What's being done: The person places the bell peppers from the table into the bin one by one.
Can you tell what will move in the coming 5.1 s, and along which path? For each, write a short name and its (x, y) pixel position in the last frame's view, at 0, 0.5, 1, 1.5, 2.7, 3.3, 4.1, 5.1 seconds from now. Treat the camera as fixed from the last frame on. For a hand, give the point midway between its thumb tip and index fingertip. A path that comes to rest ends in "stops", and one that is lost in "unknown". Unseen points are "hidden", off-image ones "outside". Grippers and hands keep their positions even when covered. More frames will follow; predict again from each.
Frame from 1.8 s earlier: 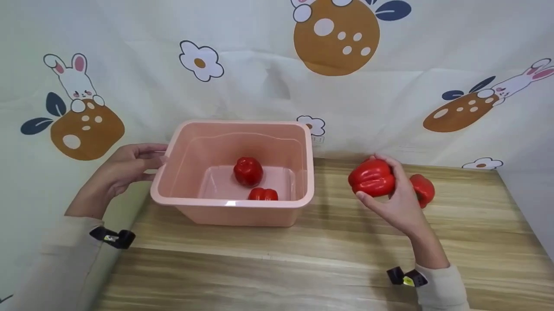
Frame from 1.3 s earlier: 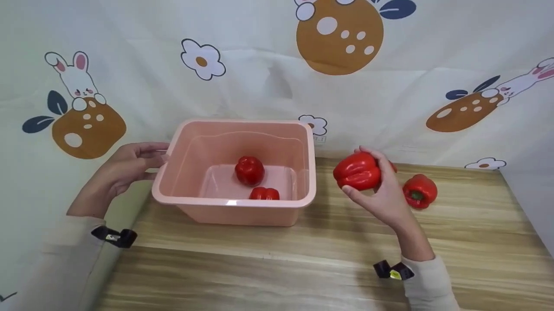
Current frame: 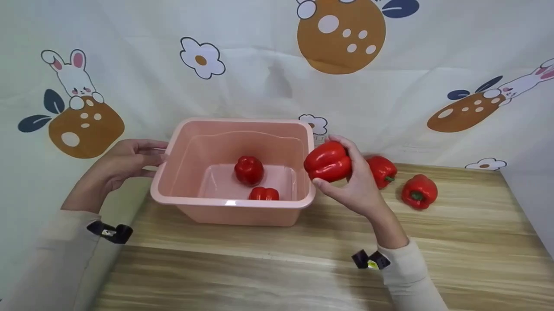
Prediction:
red bell pepper: (328, 162) (313, 159) (288, 161) (283, 171) stops
right hand: (317, 161) (301, 160) (276, 162) (283, 157) (345, 179) (372, 192) (411, 205) (435, 202)

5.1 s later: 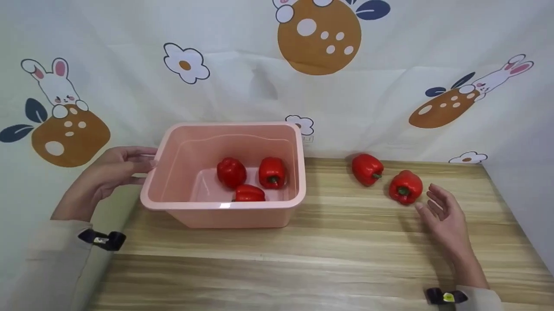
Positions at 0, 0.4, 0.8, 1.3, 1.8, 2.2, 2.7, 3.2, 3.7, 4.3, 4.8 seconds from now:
red bell pepper: (405, 187) (404, 187) (405, 186) (404, 183) (402, 183) (402, 182) (407, 181) (407, 175) (393, 172) (370, 169) (349, 162)
right hand: (421, 196) (409, 188) (401, 185) (396, 183) (393, 182) (394, 182) (401, 179) (400, 173) (383, 172) (361, 170) (341, 162)

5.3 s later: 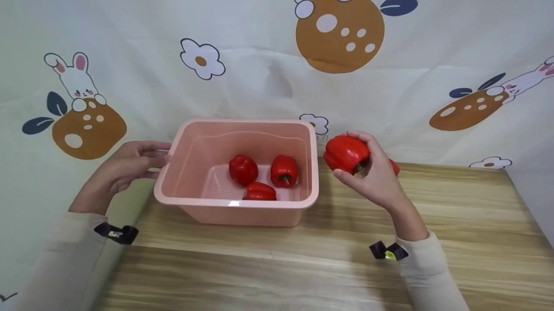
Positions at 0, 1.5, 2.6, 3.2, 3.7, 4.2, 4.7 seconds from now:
red bell pepper: (347, 155) (294, 149) (275, 191) stops
right hand: (337, 155) (281, 153) (271, 158) (303, 158) (334, 162) (365, 174) (388, 185)

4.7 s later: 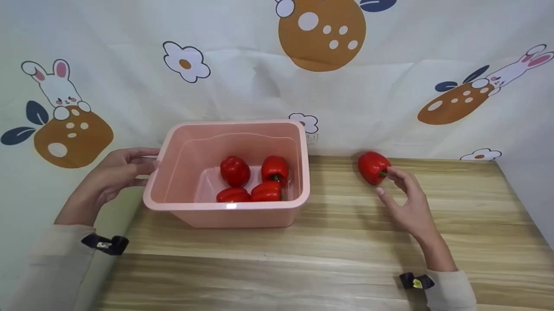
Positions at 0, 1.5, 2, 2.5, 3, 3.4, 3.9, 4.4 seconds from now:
red bell pepper: (374, 168) (374, 168) (372, 165) (370, 164) (368, 166) (368, 166) (362, 165) (356, 163)
right hand: (379, 182) (381, 171) (371, 166) (365, 163) (362, 166) (362, 165) (357, 166) (351, 163)

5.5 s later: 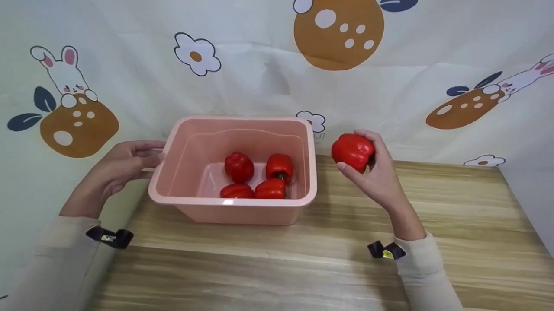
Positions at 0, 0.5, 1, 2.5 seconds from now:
red bell pepper: (352, 152) (343, 145) (333, 143) (278, 152)
right hand: (343, 151) (333, 143) (321, 142) (265, 155)

